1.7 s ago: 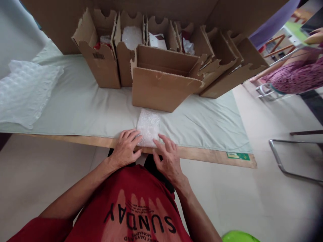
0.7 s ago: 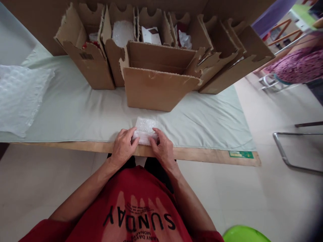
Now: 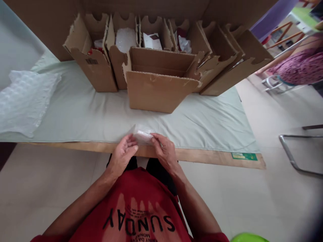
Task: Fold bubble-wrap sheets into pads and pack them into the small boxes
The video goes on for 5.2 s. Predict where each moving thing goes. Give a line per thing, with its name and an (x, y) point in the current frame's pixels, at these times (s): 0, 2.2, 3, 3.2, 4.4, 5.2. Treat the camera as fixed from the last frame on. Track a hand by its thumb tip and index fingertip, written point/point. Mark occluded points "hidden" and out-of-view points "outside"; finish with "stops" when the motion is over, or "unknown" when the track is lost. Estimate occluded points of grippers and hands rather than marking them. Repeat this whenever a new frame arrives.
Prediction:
small bubble-wrap sheet: (144, 136) (172, 79) (173, 82) (173, 82) (169, 90) (163, 100)
open cardboard box with red snack packets: (159, 82) (159, 82) (159, 82) (162, 84) (152, 94) (154, 106)
left hand: (136, 143)/(134, 134) (140, 99)/(146, 92) (134, 98)/(119, 79) (140, 93)/(134, 83) (121, 110)/(121, 97) unknown
right hand: (153, 139)/(148, 136) (180, 77)/(179, 82) (194, 100)/(199, 88) (179, 96)/(183, 87) (188, 109)/(184, 96) (168, 121)/(170, 112)

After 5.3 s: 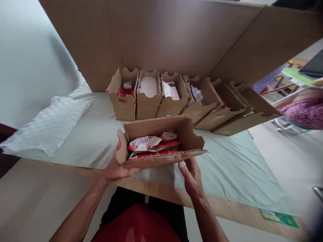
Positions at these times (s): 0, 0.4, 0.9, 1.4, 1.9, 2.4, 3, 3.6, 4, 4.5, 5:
open cardboard box with red snack packets: (159, 145) (75, 144) (88, 115) (97, 96) (97, 96) (97, 96) (97, 96) (97, 96) (97, 96) (97, 96) hidden
right hand: (178, 160)/(178, 148) (136, 146)/(140, 128) (144, 151)/(146, 139) (146, 151)/(144, 141) (145, 150)/(143, 140) (136, 164)/(133, 154) (164, 158)/(162, 151) (167, 158)/(168, 149) (166, 171)/(166, 159) (230, 182)/(215, 172) (273, 95)/(262, 96)

